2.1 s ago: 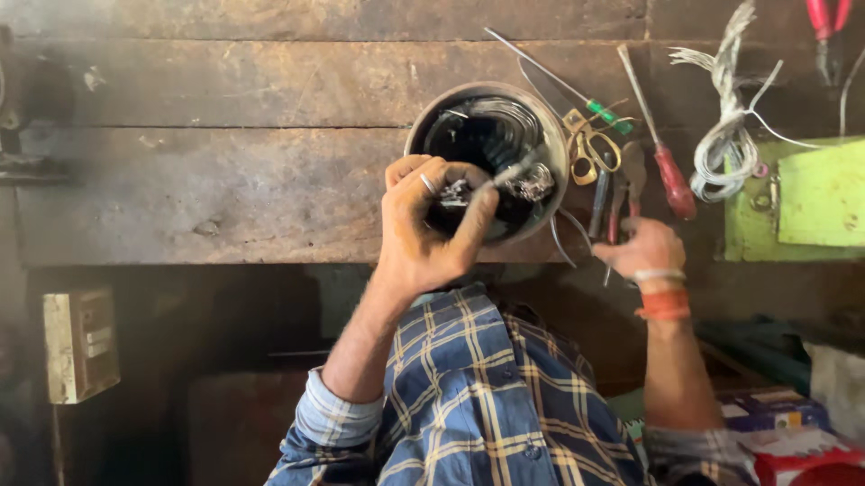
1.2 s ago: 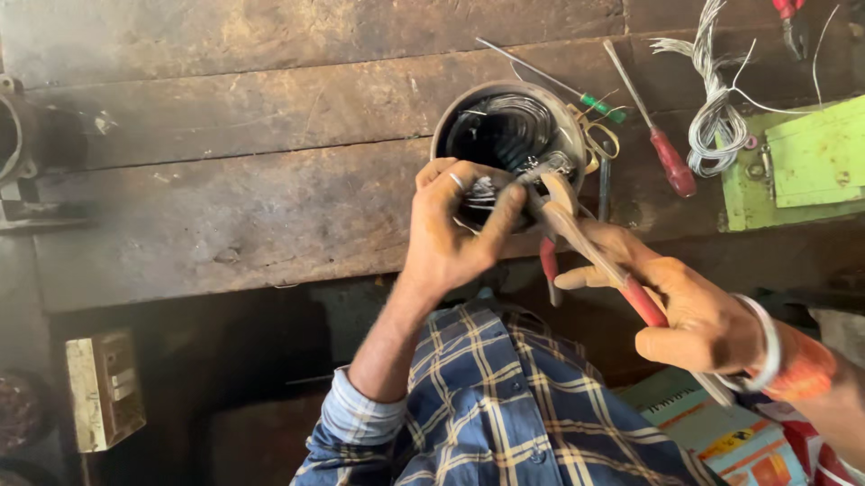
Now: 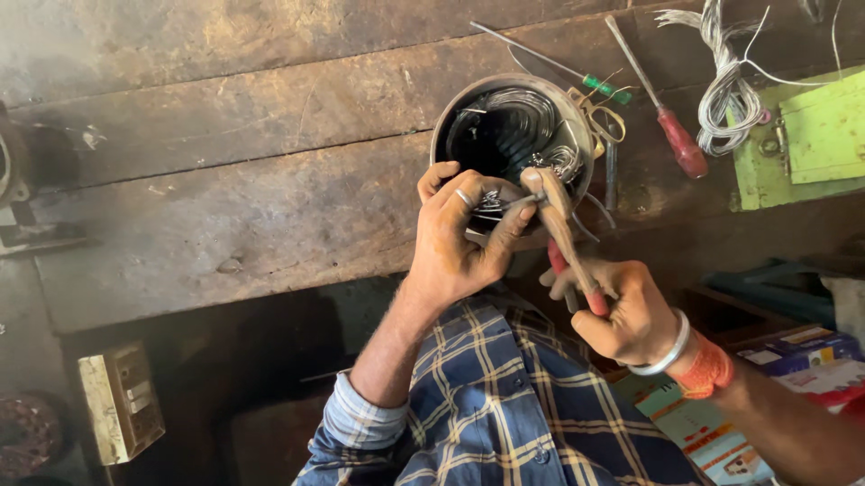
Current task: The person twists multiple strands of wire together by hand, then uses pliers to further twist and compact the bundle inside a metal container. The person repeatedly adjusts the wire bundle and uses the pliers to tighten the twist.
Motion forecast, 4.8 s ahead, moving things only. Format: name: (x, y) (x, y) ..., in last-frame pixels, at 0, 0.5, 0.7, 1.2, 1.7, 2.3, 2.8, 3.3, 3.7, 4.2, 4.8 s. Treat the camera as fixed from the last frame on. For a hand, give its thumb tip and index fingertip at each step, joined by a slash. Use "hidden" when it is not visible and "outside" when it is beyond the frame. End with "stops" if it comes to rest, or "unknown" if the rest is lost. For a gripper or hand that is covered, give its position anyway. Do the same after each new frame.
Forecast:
red-handled cutting pliers with bare handle tips: (560, 236) (559, 232) (564, 239) (637, 289) (639, 184) (635, 149) stops
round metal container with wire windings: (514, 155) (514, 155) (514, 155) (514, 155) (514, 155) (515, 175) (542, 134) (533, 140) (526, 151) stops
bundle of silver wire strands: (520, 192) (520, 191) (525, 191) (535, 172) (535, 172) (537, 171) (531, 97) (543, 72) (540, 92) (533, 93) (554, 91)
left hand: (530, 209)/(517, 201) (522, 203)/(510, 191) (529, 213)/(514, 187) (497, 224)/(456, 219) (436, 125)/(443, 96) (463, 41)/(519, 65) (443, 231)/(392, 207) (531, 200)/(528, 41) (520, 211)/(522, 71) (504, 128)/(497, 79) (542, 200)/(541, 167)
right hand: (586, 312)/(563, 294) (570, 291)/(559, 289) (576, 297)/(558, 279) (654, 329)/(626, 295) (625, 215)/(649, 193) (557, 209)/(578, 160) outside (561, 182)/(527, 8) (557, 200)/(511, 16) (580, 188)/(597, 162) (567, 228)/(570, 211)

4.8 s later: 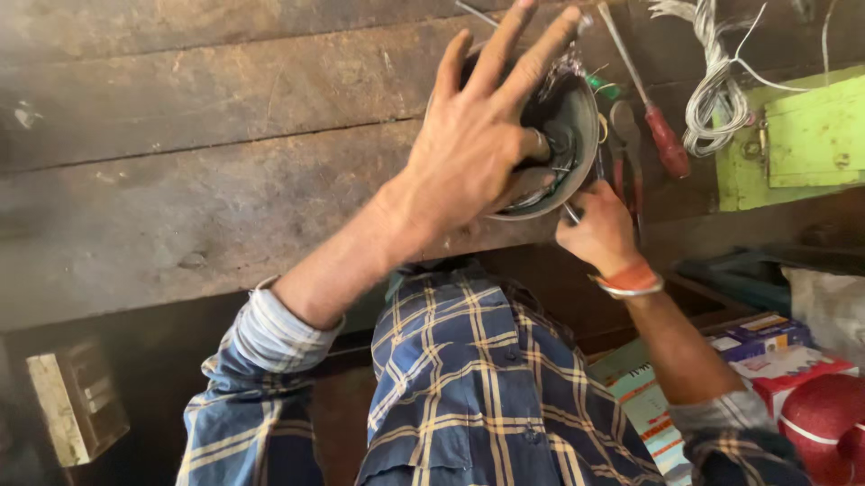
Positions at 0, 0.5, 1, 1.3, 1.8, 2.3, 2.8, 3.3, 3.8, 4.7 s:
round metal container with wire windings: (527, 138) (542, 140) (542, 137) (529, 128) (510, 97) (540, 109) (528, 121) (531, 124) (537, 136) (550, 129)
dark-handled steel pliers: (570, 212) (648, 179) (615, 180) (603, 186) (587, 180) (603, 184) (618, 193) (591, 203) stops
bundle of silver wire strands: (561, 74) (567, 76) (566, 78) (567, 76) (550, 59) (565, 61) (545, 75) (546, 76) (549, 120) (564, 116)
left hand: (545, 185)/(545, 152) (562, 152)/(552, 130) (557, 146)/(544, 129) (549, 133)/(543, 112) (541, 130)/(538, 107) (534, 104)/(538, 86) (535, 172)/(535, 139) (512, 190)/(505, 100) (519, 147)/(504, 118) (528, 153)/(528, 126)
right hand: (559, 216)/(562, 199) (733, 227)/(699, 171) (691, 227)/(700, 206) (665, 250)/(660, 226) (628, 234)/(651, 223) (641, 223)/(622, 231) (632, 219)/(620, 206) (592, 165)/(598, 150) (545, 151)/(548, 46) (622, 223)/(638, 205)

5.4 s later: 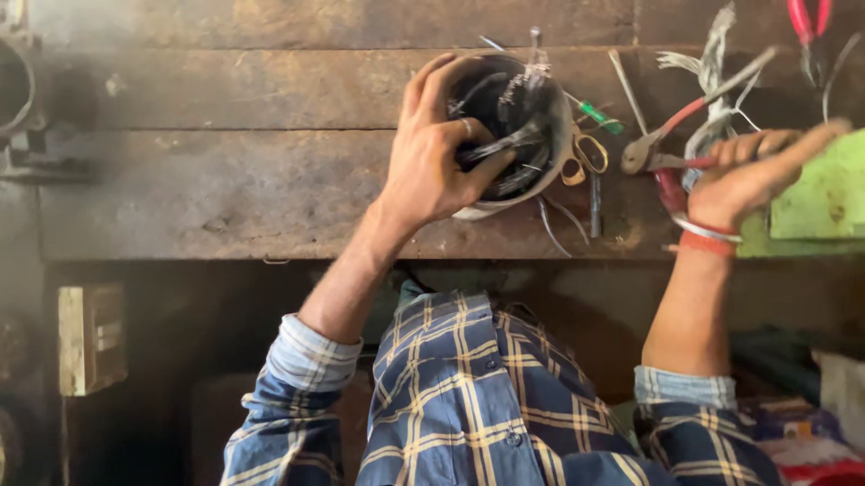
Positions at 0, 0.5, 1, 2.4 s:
red-handled cutting pliers with bare handle tips: (673, 146) (610, 132) (532, 135) (607, 216)
round metal container with wire windings: (500, 135) (496, 138) (480, 157) (480, 157)
bundle of silver wire strands: (514, 132) (507, 136) (479, 146) (479, 146)
left hand: (502, 159)/(490, 137) (497, 164)/(492, 144) (500, 132)/(467, 27) (612, 192)/(607, 142)
right hand: (842, 131)/(772, 155) outside/(822, 256) (770, 338)/(661, 275) (830, 272)/(681, 205)

